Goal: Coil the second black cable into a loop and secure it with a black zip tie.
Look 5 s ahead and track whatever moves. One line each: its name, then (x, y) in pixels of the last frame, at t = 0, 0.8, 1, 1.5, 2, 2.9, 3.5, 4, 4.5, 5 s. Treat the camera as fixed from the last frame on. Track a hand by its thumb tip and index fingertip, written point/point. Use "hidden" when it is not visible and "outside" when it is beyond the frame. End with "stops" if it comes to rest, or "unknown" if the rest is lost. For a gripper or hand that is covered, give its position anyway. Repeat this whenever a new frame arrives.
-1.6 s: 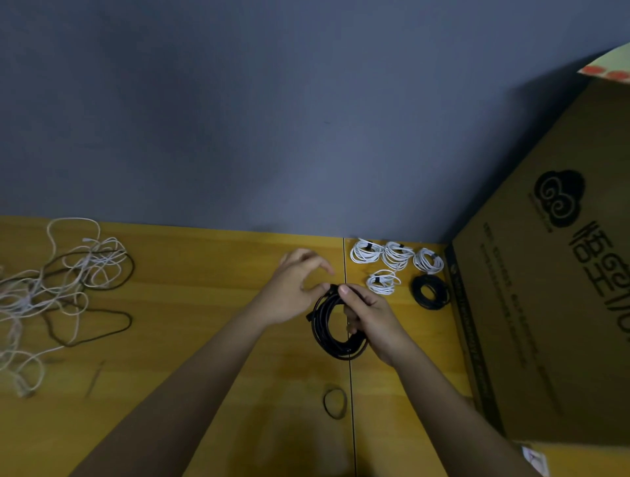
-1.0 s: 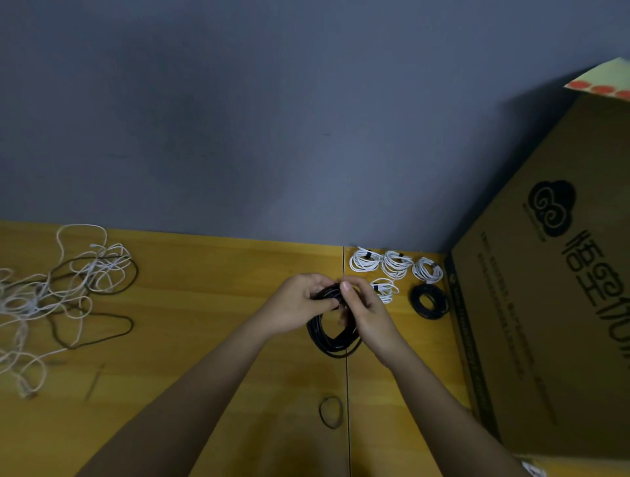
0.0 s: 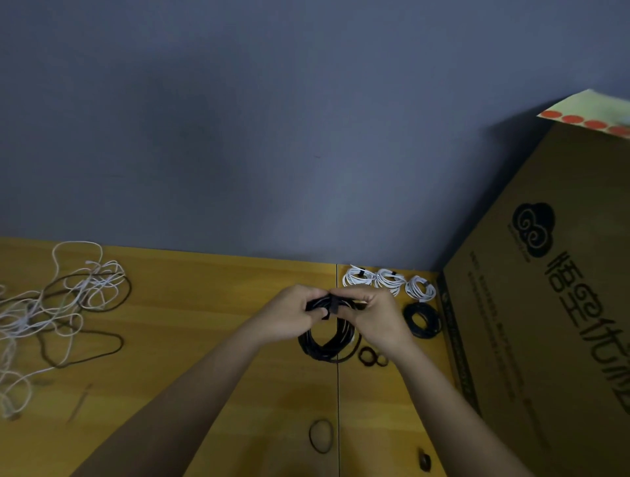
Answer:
coiled black cable: (329, 329) (328, 323) (328, 322) (328, 319) (334, 322) (338, 295) (329, 275) (327, 277) (324, 278) (321, 285)
left hand: (324, 308)/(338, 305) (333, 309)/(338, 273) (335, 297)/(335, 276) (329, 290)/(327, 288) (337, 302)/(342, 287) (336, 277)/(334, 285) (325, 266)/(319, 257) (315, 276)/(320, 267) (314, 283)/(320, 285) (315, 284)/(311, 272)
right hand: (333, 305)/(328, 288) (336, 292)/(329, 283) (335, 287)/(328, 281) (341, 294)/(332, 283) (336, 303)/(344, 275) (349, 279)/(343, 278) (332, 277)/(336, 269) (338, 276)/(341, 262) (332, 281)/(332, 256) (322, 306)/(327, 298)

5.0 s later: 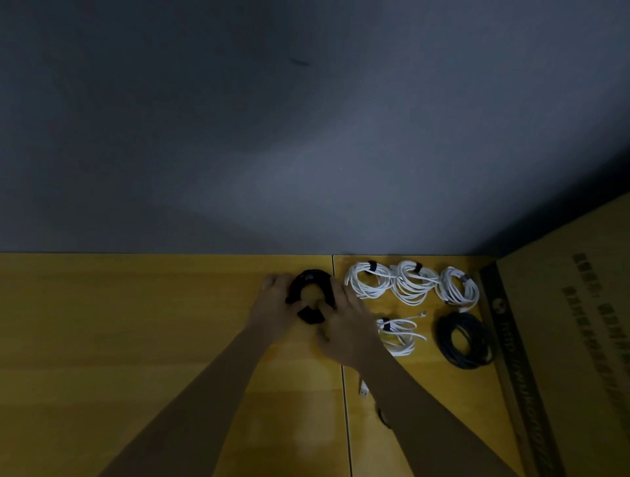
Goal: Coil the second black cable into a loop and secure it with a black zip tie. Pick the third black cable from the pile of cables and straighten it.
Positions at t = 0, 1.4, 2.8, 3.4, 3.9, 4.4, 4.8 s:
coiled black cable: (312, 295) (316, 275) stops
left hand: (302, 298)/(294, 276) (282, 299)/(277, 279) unknown
right hand: (317, 335)/(322, 316) (331, 328)/(327, 304) outside outside unknown

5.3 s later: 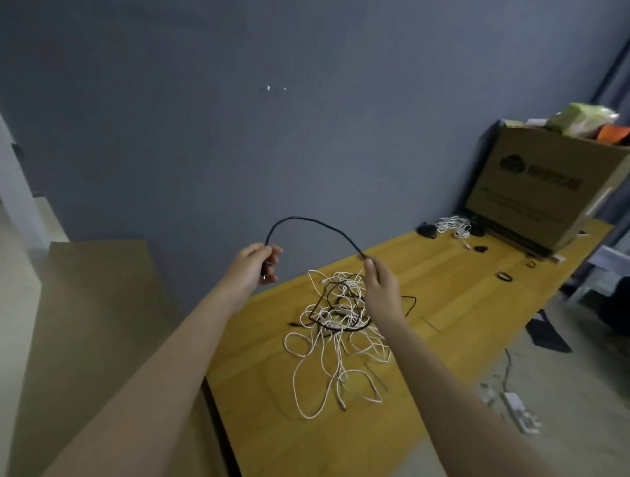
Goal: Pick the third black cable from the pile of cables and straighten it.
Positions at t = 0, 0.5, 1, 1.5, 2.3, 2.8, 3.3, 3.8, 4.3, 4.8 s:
long black cable: (354, 280) (314, 330) (329, 349) (320, 334) (320, 329) (312, 321) (320, 324) (289, 308) (311, 320) (317, 319)
left hand: (267, 249)/(280, 253) (280, 287)/(288, 290) (318, 312)/(327, 319) (298, 288)/(307, 307) (306, 310)/(304, 322) (295, 294)/(287, 313) (305, 293)/(310, 306) (272, 278)/(282, 289) (310, 307)/(315, 313) (304, 300)/(299, 318)
right hand: (369, 259)/(357, 255) (309, 377)/(299, 371) (329, 312)/(328, 303) (324, 315)/(314, 314) (317, 318)/(317, 316) (316, 305)/(301, 307) (329, 299)/(322, 313) (323, 349)/(313, 352) (304, 321)/(317, 321) (322, 339)/(314, 344)

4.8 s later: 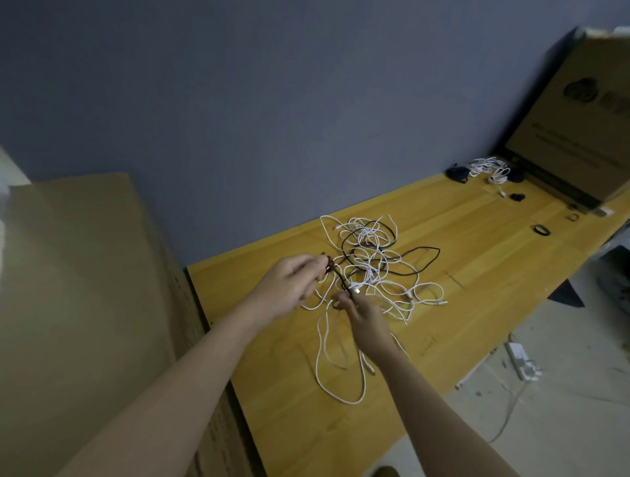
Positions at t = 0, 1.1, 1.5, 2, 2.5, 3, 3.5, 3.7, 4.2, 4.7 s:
long black cable: (330, 268) (292, 248) (282, 256) (302, 273) (316, 281) (311, 267) (284, 244) (278, 241) (284, 236) (290, 249)
tangle of white cables: (367, 278) (367, 278) (367, 278) (367, 278) (367, 278) (368, 283) (361, 280) (364, 279) (357, 288) (357, 288)
left hand: (324, 256)/(317, 279) (279, 222)/(286, 251) (284, 230)/(289, 241) (324, 280)/(314, 293) (335, 281)/(323, 303) (325, 266)/(320, 292) (294, 239)/(293, 262) (288, 233)/(290, 256) (293, 231)/(298, 254) (284, 220)/(284, 250)
right hand: (340, 298)/(331, 303) (335, 274)/(337, 280) (304, 341)/(296, 314) (331, 300)/(344, 287) (326, 295)/(334, 280) (330, 283)/(327, 276) (382, 213)/(376, 225) (408, 199)/(400, 208) (372, 291)/(388, 268) (346, 270)/(335, 288)

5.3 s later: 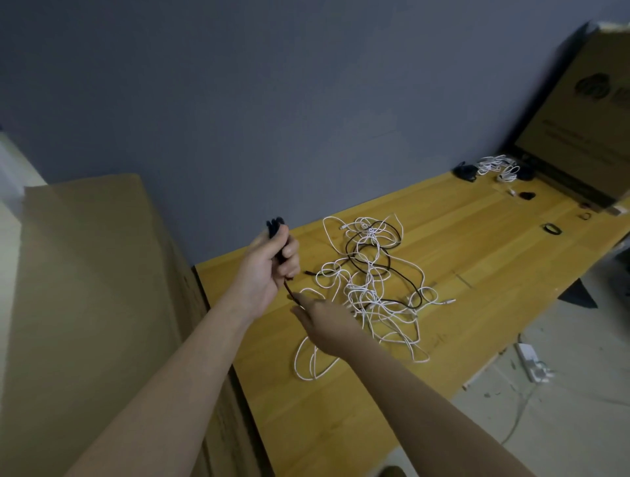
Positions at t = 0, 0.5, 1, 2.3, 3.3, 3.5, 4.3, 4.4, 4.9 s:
long black cable: (279, 246) (290, 230) (298, 252) (306, 251) (295, 250) (285, 247) (346, 281) (341, 281) (315, 259)
left hand: (290, 226)/(284, 241) (296, 229)/(293, 250) (278, 213)/(286, 249) (304, 233)/(297, 257) (275, 214)/(280, 246) (288, 218)/(290, 244) (353, 263)/(333, 295) (342, 260)/(329, 290) (308, 240)/(309, 271)
right hand: (292, 305)/(290, 290) (368, 267)/(359, 269) (339, 304)/(328, 299) (365, 315)/(364, 318) (329, 309)/(330, 307) (314, 336)/(319, 329) (352, 263)/(348, 263) (356, 270)/(352, 267) (389, 237)/(380, 238)

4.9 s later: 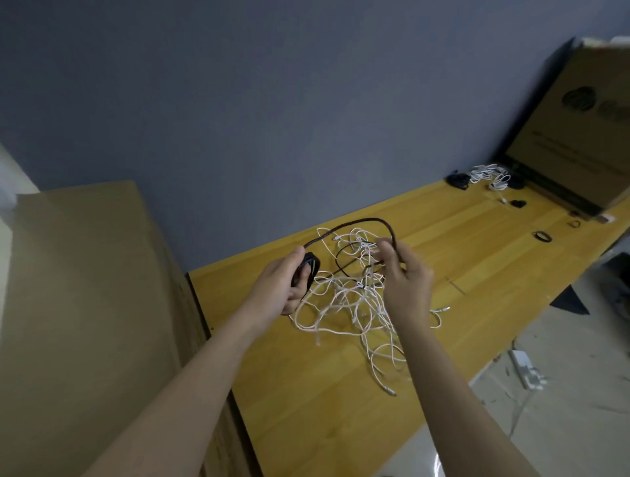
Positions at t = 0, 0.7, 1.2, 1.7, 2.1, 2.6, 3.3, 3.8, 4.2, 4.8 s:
long black cable: (309, 266) (284, 268) (280, 259) (279, 265) (308, 283) (328, 269) (294, 254) (277, 256) (280, 273) (315, 282)
tangle of white cables: (359, 295) (359, 295) (359, 295) (359, 295) (359, 295) (359, 295) (333, 346) (330, 358) stops
left hand: (302, 246)/(303, 278) (272, 234)/(272, 266) (260, 222)/(278, 253) (310, 262)/(300, 276) (347, 287)/(316, 303) (323, 250)/(315, 278) (316, 250)/(305, 277) (280, 230)/(287, 249) (311, 287)/(294, 264) (332, 282)/(313, 299)
right hand: (382, 244)/(373, 245) (351, 265)/(343, 256) (321, 336)/(322, 311) (319, 340)/(311, 333) (341, 285)/(337, 280) (340, 308)/(341, 309) (371, 215)/(358, 227) (315, 309)/(308, 294) (324, 328)/(310, 319) (336, 335)/(333, 337)

